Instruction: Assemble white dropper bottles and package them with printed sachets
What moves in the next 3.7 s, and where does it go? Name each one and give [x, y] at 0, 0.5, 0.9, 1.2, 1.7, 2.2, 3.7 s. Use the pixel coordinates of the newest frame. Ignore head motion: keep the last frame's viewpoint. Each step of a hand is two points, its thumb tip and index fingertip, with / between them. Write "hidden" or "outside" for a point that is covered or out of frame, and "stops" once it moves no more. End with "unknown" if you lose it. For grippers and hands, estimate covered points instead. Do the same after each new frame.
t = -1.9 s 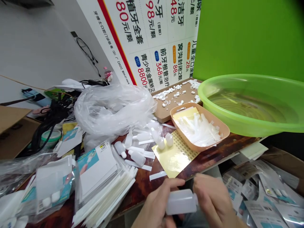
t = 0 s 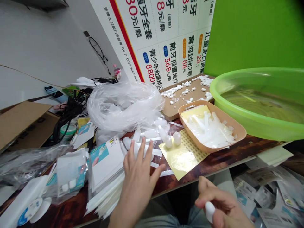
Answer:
white dropper bottle: [149, 166] [138, 151] stops
white dropper bottle: [168, 142] [163, 148] [170, 186] [173, 187] [179, 192] [179, 195] outside
white bottle cap: [210, 211] [211, 199] [212, 190] [217, 193] [199, 189] [196, 191] hidden
left hand: [156, 160]/[151, 142] [166, 149]/[163, 145] [181, 193]/[181, 180] [182, 194]/[183, 183] [189, 198]/[186, 185] [192, 207]/[187, 192] [186, 206]/outside
right hand: [215, 219]/[195, 207] [205, 194]/[199, 195] [196, 183]/[191, 176] [199, 187]/[193, 180] [209, 185]/[203, 224] [195, 197]/[193, 194] [184, 212]/[187, 226]

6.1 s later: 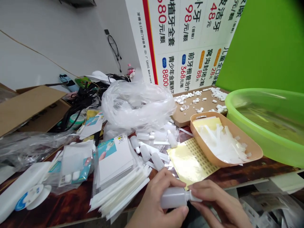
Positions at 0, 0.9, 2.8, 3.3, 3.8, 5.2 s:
white dropper bottle: [157, 161] [157, 161] [157, 161] [157, 161] [157, 161] [167, 169]
white dropper bottle: [175, 198] [148, 205] [183, 208] [192, 204] [200, 201] [170, 168]
left hand: [183, 210]/[187, 192] [160, 213]/[158, 199] [184, 203]/[181, 214] outside [209, 208]/[203, 214] unknown
right hand: [191, 202]/[190, 202] [180, 212]/[172, 216] [196, 213]/outside unknown

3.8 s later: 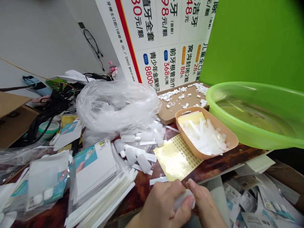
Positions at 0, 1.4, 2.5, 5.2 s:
white dropper bottle: [144, 163] [150, 173] [137, 203] [150, 194]
white dropper bottle: [184, 200] [158, 170] [144, 185] [159, 173]
printed teal and white sachet: [95, 167] [95, 167] [83, 175] [145, 185]
right hand: [190, 184]/[185, 203] [152, 191]/[144, 184] [146, 203]/[137, 209] outside/[159, 221]

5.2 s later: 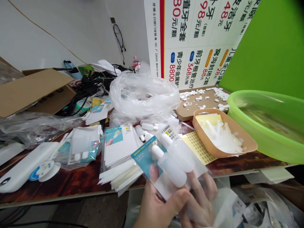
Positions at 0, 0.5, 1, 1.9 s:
white dropper bottle: [171, 168] [141, 157] hidden hidden
white dropper bottle: [181, 154] [152, 147] hidden hidden
printed teal and white sachet: [166, 161] [146, 161] [75, 126] [98, 110]
white dropper bottle: [159, 149] [159, 149] [159, 149] [175, 143]
left hand: [188, 189]/[176, 165] [151, 177]/[147, 152] [71, 117]/[72, 126] [153, 145]/[157, 143]
right hand: [187, 200]/[175, 191] [167, 192]/[156, 187] [176, 158]/[171, 147] [180, 149]/[180, 143]

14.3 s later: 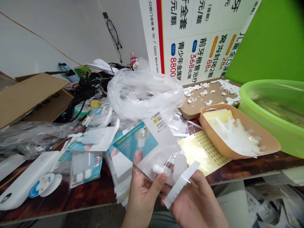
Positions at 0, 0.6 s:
printed teal and white sachet: [148, 146] [139, 147]
pair of white dropper bottles: [173, 172] [180, 171]
left hand: [161, 169]/[133, 151] [161, 168]/[127, 154]
right hand: [188, 168]/[171, 161] [193, 172]/[180, 156]

